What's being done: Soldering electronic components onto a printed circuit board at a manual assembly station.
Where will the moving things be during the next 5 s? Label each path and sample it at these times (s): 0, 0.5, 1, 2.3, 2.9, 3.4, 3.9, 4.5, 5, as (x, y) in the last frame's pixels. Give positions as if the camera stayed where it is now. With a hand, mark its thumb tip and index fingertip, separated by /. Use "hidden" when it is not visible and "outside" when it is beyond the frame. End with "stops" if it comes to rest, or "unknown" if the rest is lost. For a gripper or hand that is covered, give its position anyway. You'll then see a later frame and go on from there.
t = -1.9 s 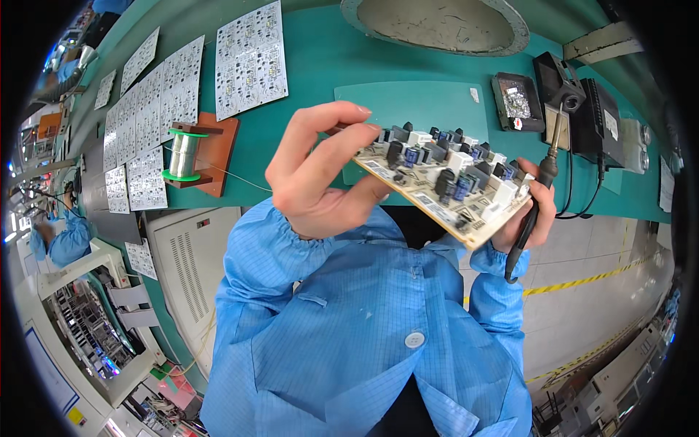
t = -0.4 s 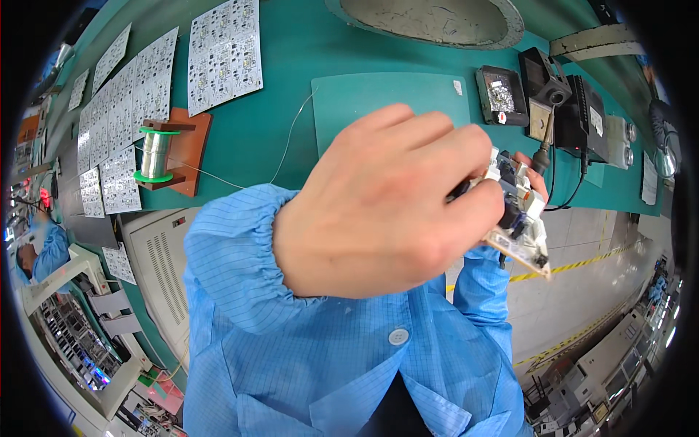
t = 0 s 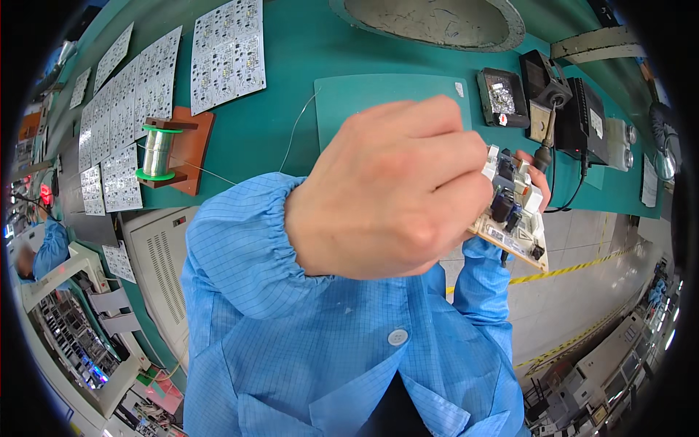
populated circuit board panel with white underside: (500, 205) (457, 180) (437, 175) (378, 165) (357, 153) outside outside stops
populated circuit board panel with white underside: (228, 54) (228, 54) (228, 54) (228, 54) (228, 54) (228, 54) (232, 56) (181, 70) (417, 126)
black-handled soldering iron: (541, 162) (544, 159) (540, 163) (519, 169) (505, 169) (495, 158) (493, 155) (481, 173) (550, 202)
left hand: (445, 205)/(475, 185) (400, 184)/(403, 145) (372, 173)/(364, 138) (301, 114)/(295, 88) (276, 132)/(260, 111) outside (259, 33)/(231, 21) (160, 70)/(183, 32) (322, 157)/(323, 135)
right hand: (509, 178)/(529, 169) (511, 178)/(532, 168) (512, 177)/(531, 167) (470, 195)/(512, 172) (462, 200)/(498, 178) (478, 172)/(489, 158) (476, 172)/(487, 156) (423, 207)/(474, 177) (526, 197)/(553, 200)

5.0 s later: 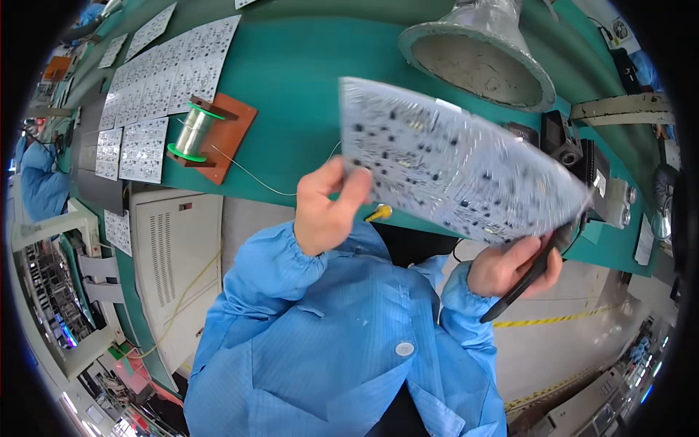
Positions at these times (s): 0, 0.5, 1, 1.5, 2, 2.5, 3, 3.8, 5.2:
populated circuit board panel with white underside: (453, 166) (431, 155) (430, 154) (430, 154) (430, 154) (430, 154) (430, 154) (430, 154) (435, 163)
black-handled soldering iron: (552, 249) (516, 194) (468, 201) (451, 208) (438, 191) (426, 180) (423, 181) (531, 198) (516, 194)
thin silver solder wire: (286, 194) (286, 194) (277, 190) (288, 197) (288, 175) (286, 172) (287, 172) (286, 185) (294, 190)
left hand: (365, 175)/(369, 155) (367, 174)/(351, 180) (344, 161)/(346, 157) (359, 186)/(356, 185) (360, 160)/(356, 158) (363, 156)/(360, 154) (365, 155)/(361, 154) (354, 160)/(353, 158) (358, 178)/(355, 177)
right hand: (532, 243)/(554, 248) (497, 183)/(519, 178) (470, 227)/(479, 197) (457, 222)/(460, 204) (439, 203)/(445, 189) (423, 191)/(430, 179) (421, 192)/(429, 180) (527, 203)/(536, 191) (491, 205)/(518, 191)

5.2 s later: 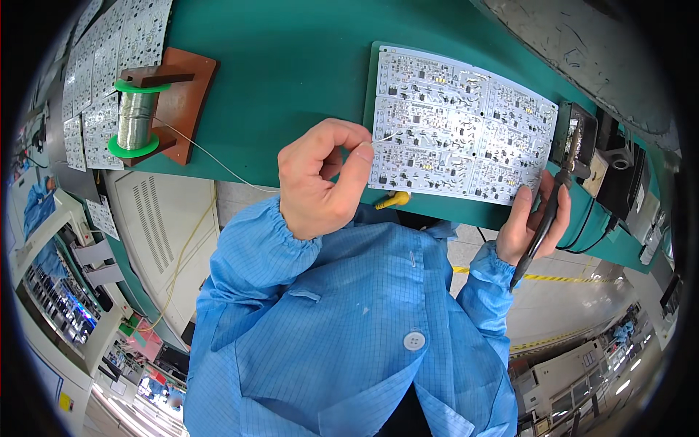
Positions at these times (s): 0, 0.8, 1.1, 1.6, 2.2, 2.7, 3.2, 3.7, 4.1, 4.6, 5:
populated circuit board panel with white underside: (466, 127) (453, 136) (453, 136) (453, 136) (453, 136) (456, 129) (448, 135) stops
black-handled soldering iron: (559, 188) (527, 157) (524, 139) (526, 134) (573, 201) (557, 187) (532, 181) (467, 153) (469, 152) (553, 191) (572, 196)
thin silver solder wire: (268, 190) (286, 136) (289, 126) (265, 143) (246, 196) (251, 192) (245, 176) (249, 170) (252, 167) (242, 161) (325, 175)
left hand: (363, 150)/(359, 150) (415, 87)/(421, 82) (423, 82)/(426, 83) (392, 78)/(396, 74) (327, 137)/(329, 135) (346, 157)/(341, 156) (348, 117)/(343, 114) (358, 109)/(353, 107) (361, 106)/(357, 102) (362, 126)/(365, 116) (438, 196)/(442, 199)
right hand: (527, 192)/(562, 185) (536, 182)/(531, 152) (536, 158)/(524, 132) (541, 146)/(528, 125) (567, 204)/(578, 189) (527, 191)/(561, 181) (530, 209)/(535, 172) (478, 175)/(470, 146) (477, 168)/(474, 142) (553, 211)/(556, 184) (568, 209)/(577, 191)

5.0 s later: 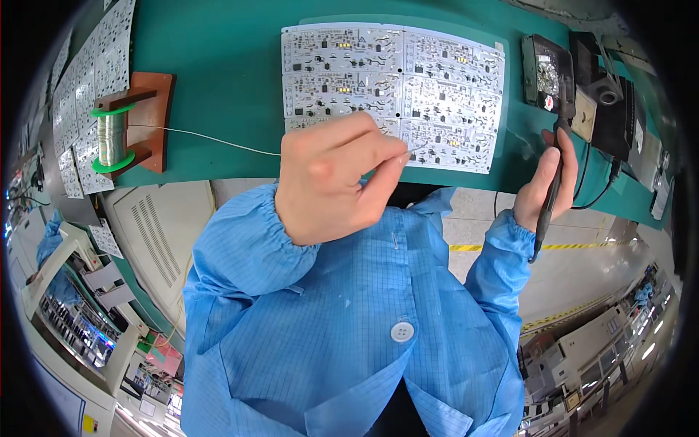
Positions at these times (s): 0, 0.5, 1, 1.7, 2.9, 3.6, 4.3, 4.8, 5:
black-handled soldering iron: (559, 140) (534, 177) (491, 211) (524, 169) (559, 143) (529, 198) (542, 192) (552, 201) (552, 202)
thin silver solder wire: (268, 153) (270, 154) (273, 159) (270, 132) (282, 106) (294, 120) (287, 118) stops
left hand: (393, 156)/(395, 157) (388, 167)/(390, 168) (389, 173)/(391, 172) (390, 120)/(399, 116) (446, 109)/(449, 107) (443, 147)/(447, 146) (463, 188)/(461, 175) (483, 187)/(483, 174) (483, 189)/(486, 176)
right hand: (558, 154)/(564, 134) (540, 205)/(538, 181) (496, 235)/(496, 219) (532, 195)/(532, 176) (548, 158)/(561, 138) (536, 222)/(534, 200) (552, 220)/(545, 193) (566, 232)/(562, 206) (565, 232)/(562, 207)

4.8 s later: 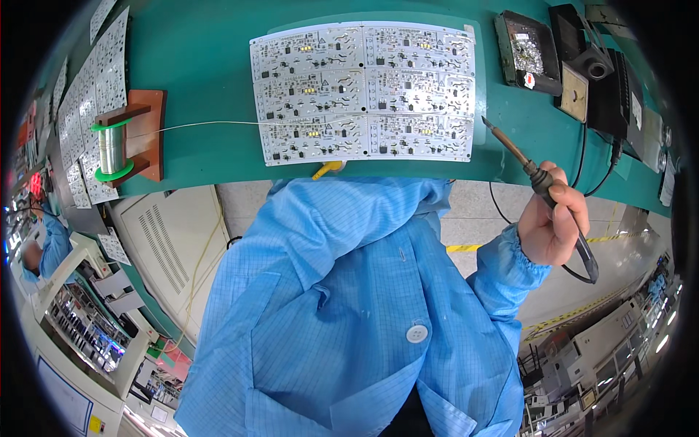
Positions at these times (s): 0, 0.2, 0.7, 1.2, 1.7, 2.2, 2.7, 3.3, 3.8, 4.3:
populated circuit board panel with white underside: (365, 93) (365, 93) (365, 93) (365, 93) (367, 88) (368, 155) (375, 170) (366, 177) (348, 148) (361, 145)
black-handled soldering iron: (544, 186) (544, 187) (567, 147) (541, 116) (512, 100) (570, 145) (553, 159) (548, 170) (563, 162) (560, 165)
thin silver solder wire: (273, 123) (273, 123) (273, 123) (273, 123) (177, 183) (171, 196) stops
left hand: (477, 180)/(478, 167) (478, 182)/(481, 169) (471, 170)/(480, 157) (414, 142)/(431, 123) (235, 88)/(240, 75) (256, 157)/(201, 148) (269, 162)/(210, 132) (247, 129)/(219, 79) (247, 118)/(205, 66) (261, 114)/(213, 65)
right hand: (563, 218)/(555, 190) (561, 219)/(555, 191) (548, 160)/(566, 135) (530, 125)/(543, 105) (472, 102)/(511, 74) (501, 140)/(578, 142) (499, 170)/(557, 162) (504, 191)/(550, 177) (509, 180)/(563, 166) (512, 176)/(561, 169)

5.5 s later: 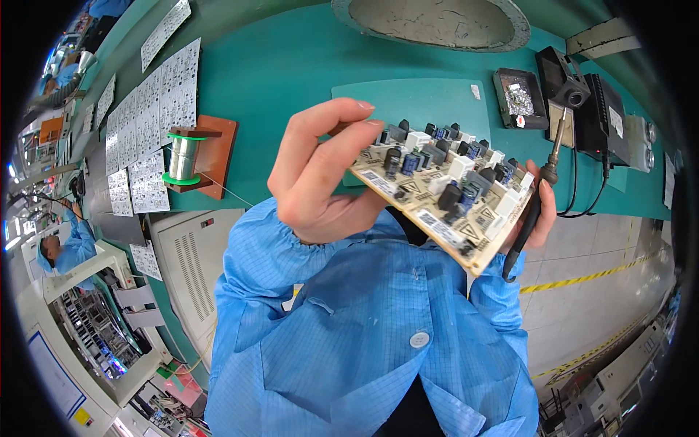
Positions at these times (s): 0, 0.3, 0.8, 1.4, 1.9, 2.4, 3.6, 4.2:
populated circuit board panel with white underside: (442, 186) (461, 189) (457, 178) (431, 169) (424, 165) (394, 177) outside (200, 7)
black-handled soldering iron: (545, 182) (544, 177) (547, 175) (545, 169) (542, 170) (545, 160) (504, 158) (511, 164)
left hand: (390, 157)/(374, 120) (410, 168)/(402, 132) (394, 161)/(379, 126) (358, 153)/(338, 122) (352, 154)/(328, 116) (336, 152)/(298, 143) outside (99, 171)/(102, 171)
right hand: (505, 189)/(543, 180) (518, 194)/(541, 179) (514, 190)/(546, 176) (506, 179)/(543, 171) (504, 179)/(540, 170) (507, 186)/(546, 164) (480, 173)/(506, 155) (491, 154)/(512, 137)

